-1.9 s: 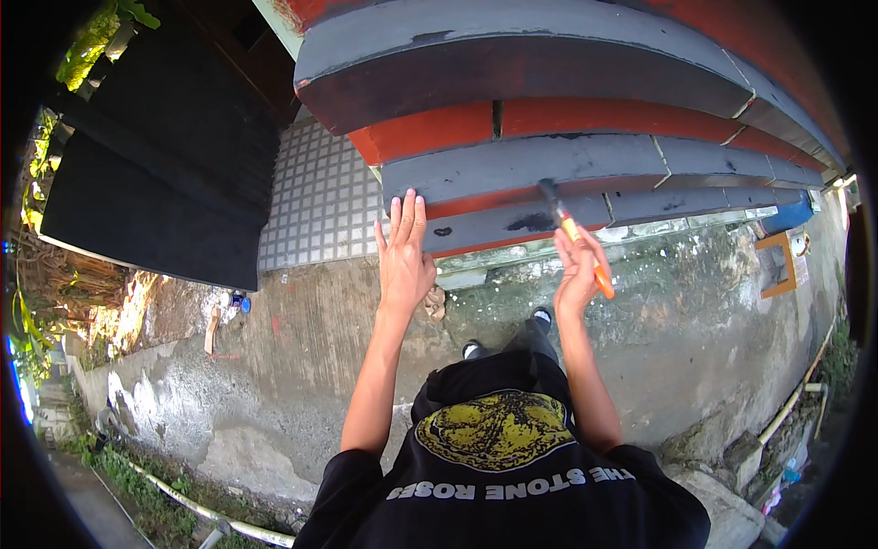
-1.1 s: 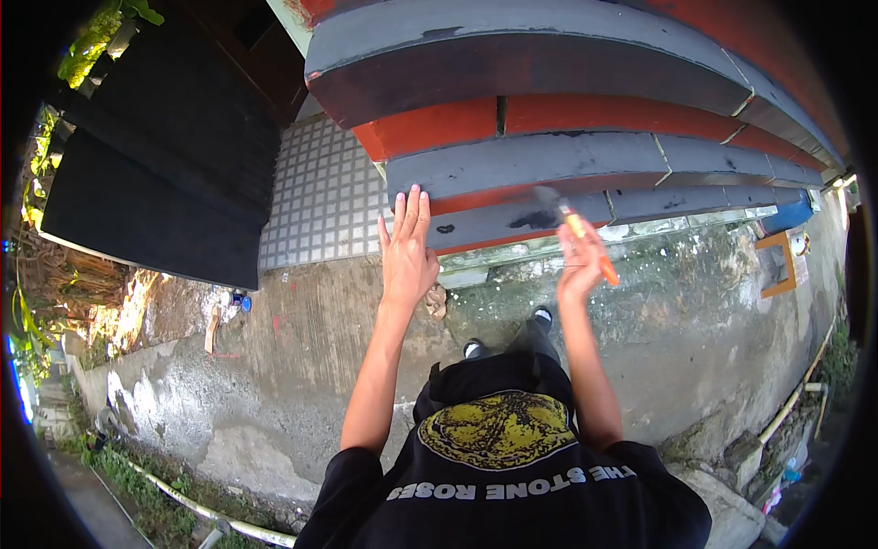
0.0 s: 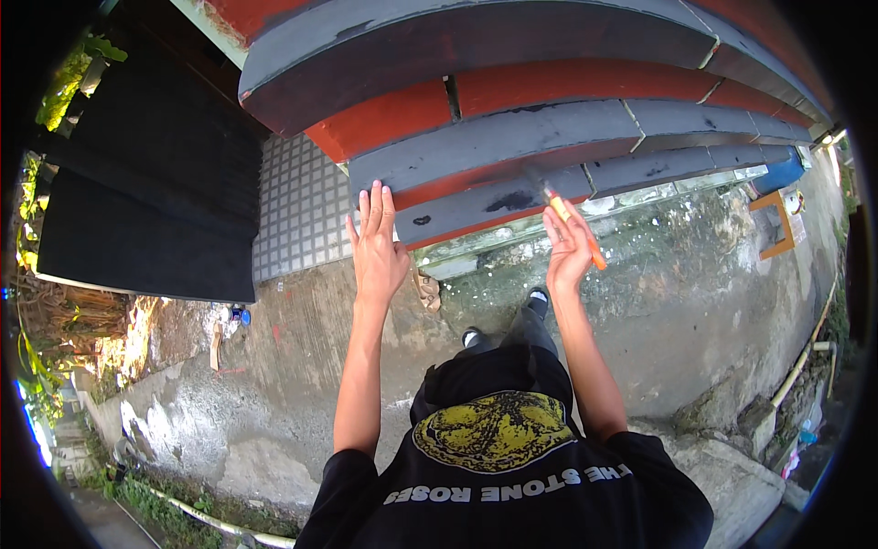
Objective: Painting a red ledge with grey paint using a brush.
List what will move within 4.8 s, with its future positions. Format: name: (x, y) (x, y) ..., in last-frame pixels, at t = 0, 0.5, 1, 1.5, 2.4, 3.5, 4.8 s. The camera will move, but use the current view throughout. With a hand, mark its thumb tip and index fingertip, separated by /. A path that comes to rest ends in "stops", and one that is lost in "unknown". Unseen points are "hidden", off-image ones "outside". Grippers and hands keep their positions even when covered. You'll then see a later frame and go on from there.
orange-handled paintbrush: (562, 213) (594, 201) (562, 216) (581, 216) (640, 332) (664, 397) (785, 316)
right hand: (584, 220)/(576, 202) (607, 205)/(601, 189) (574, 225)/(567, 207) (593, 222)/(584, 206) (643, 327)/(638, 331) (662, 383)/(658, 387) (786, 314)/(784, 314)

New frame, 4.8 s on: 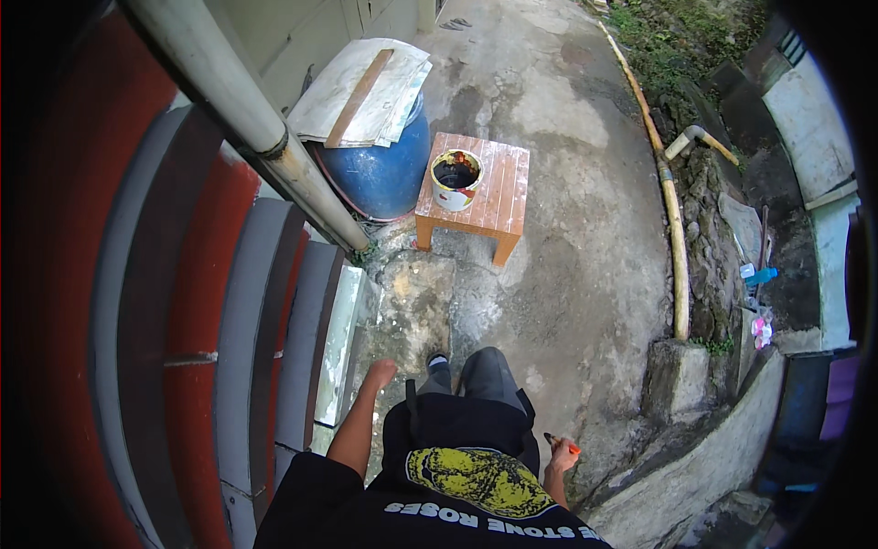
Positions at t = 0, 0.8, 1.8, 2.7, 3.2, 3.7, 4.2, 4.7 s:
orange-handled paintbrush: (561, 445) (509, 178) (448, 189) (446, 199) (445, 196) (474, 182) (491, 186) (492, 182)
left hand: (395, 369)/(392, 371) (444, 219)/(440, 219) (449, 207)/(449, 216) (455, 215)/(452, 220) (453, 214)/(451, 218) (451, 207)/(448, 213) (451, 207)/(449, 214) (413, 347)/(413, 359)
right hand: (563, 435)/(561, 436) (516, 173)/(513, 177) (452, 188)/(450, 188) (449, 201)/(444, 198) (448, 198)/(442, 196) (491, 176)/(486, 180) (509, 190)/(498, 191) (508, 183)/(495, 184)

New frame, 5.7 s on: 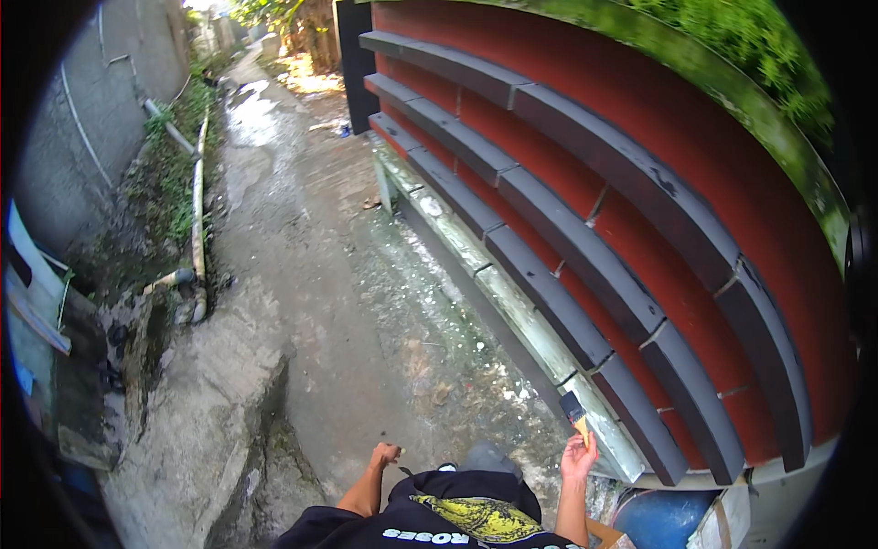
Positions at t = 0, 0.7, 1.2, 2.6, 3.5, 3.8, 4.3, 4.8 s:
orange-handled paintbrush: (579, 420) (445, 272) (419, 202) (388, 126) (396, 128) (395, 127) (394, 124) (382, 115)
left hand: (399, 449)/(399, 451) (332, 411)/(335, 413) (292, 363)/(295, 368) (363, 94)/(375, 83) stops
right hand: (593, 434)/(587, 431) (459, 270)/(458, 272) (428, 204)/(424, 204) (380, 127)/(390, 130) (387, 129)/(396, 132) (386, 128)/(396, 131) (386, 125)/(395, 128) (375, 116)/(383, 117)

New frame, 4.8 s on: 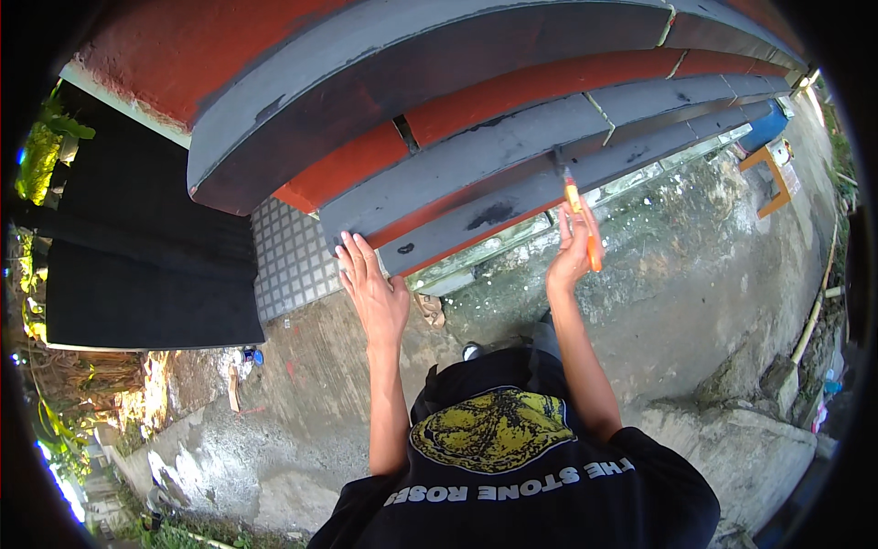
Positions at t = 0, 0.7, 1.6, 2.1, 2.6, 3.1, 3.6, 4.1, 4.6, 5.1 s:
orange-handled paintbrush: (573, 200) (530, 223) (467, 289) (454, 249) (433, 267) (487, 246) (507, 241) (530, 230) (482, 244) (486, 236)
left hand: (387, 282)/(356, 236) (393, 281)/(360, 238) (485, 281)/(468, 281) (462, 244)/(453, 251) (439, 254)/(429, 257) (490, 237)/(482, 241) (506, 232)/(499, 239) (525, 219)/(527, 230) (478, 227)/(473, 236) (488, 226)/(482, 236)
right hand: (573, 219)/(574, 200) (542, 237)/(544, 219) (534, 239)/(494, 216) (534, 130)/(514, 121) (537, 120)/(515, 115) (539, 122)/(517, 117) (542, 126)/(521, 120) stops

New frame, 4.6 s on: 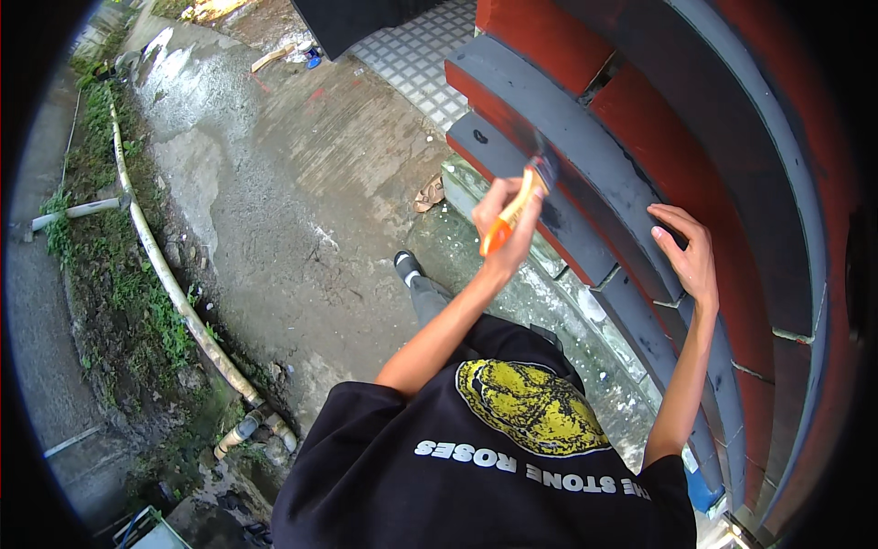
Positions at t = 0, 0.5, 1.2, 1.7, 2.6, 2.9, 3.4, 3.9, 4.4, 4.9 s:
orange-handled paintbrush: (520, 200) (530, 201) (495, 196) (561, 248) (498, 181) (583, 276) (544, 240) (576, 277) (583, 263) (546, 218)
left hand: (536, 190)/(524, 189) (541, 200)/(528, 198) (505, 190)/(497, 188) (575, 254)/(569, 243) (517, 191)/(507, 179) (593, 284)/(592, 274) (557, 243)/(557, 232) (586, 280)/(587, 268) (587, 263)/(585, 254) (559, 222)/(552, 209)

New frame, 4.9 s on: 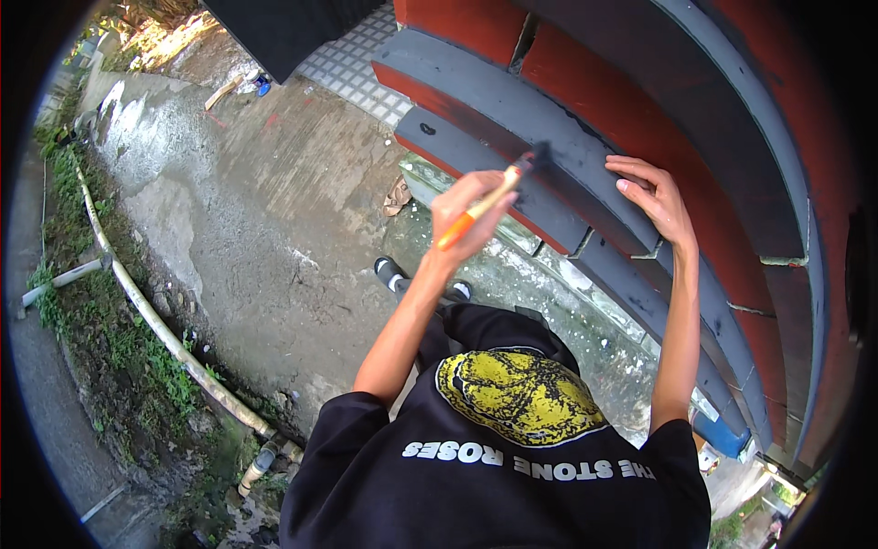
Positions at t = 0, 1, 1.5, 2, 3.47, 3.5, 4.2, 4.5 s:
orange-handled paintbrush: (497, 194) (485, 201) (527, 226) (403, 138) (435, 159) (446, 166) (408, 152) (419, 148)
left hand: (511, 195)/(501, 183) (493, 203)/(482, 192) (539, 227)/(539, 211) (414, 134)/(399, 129) (442, 156)/(429, 146) (457, 163)/(444, 151) (415, 140)/(401, 132) (413, 145)/(408, 139)

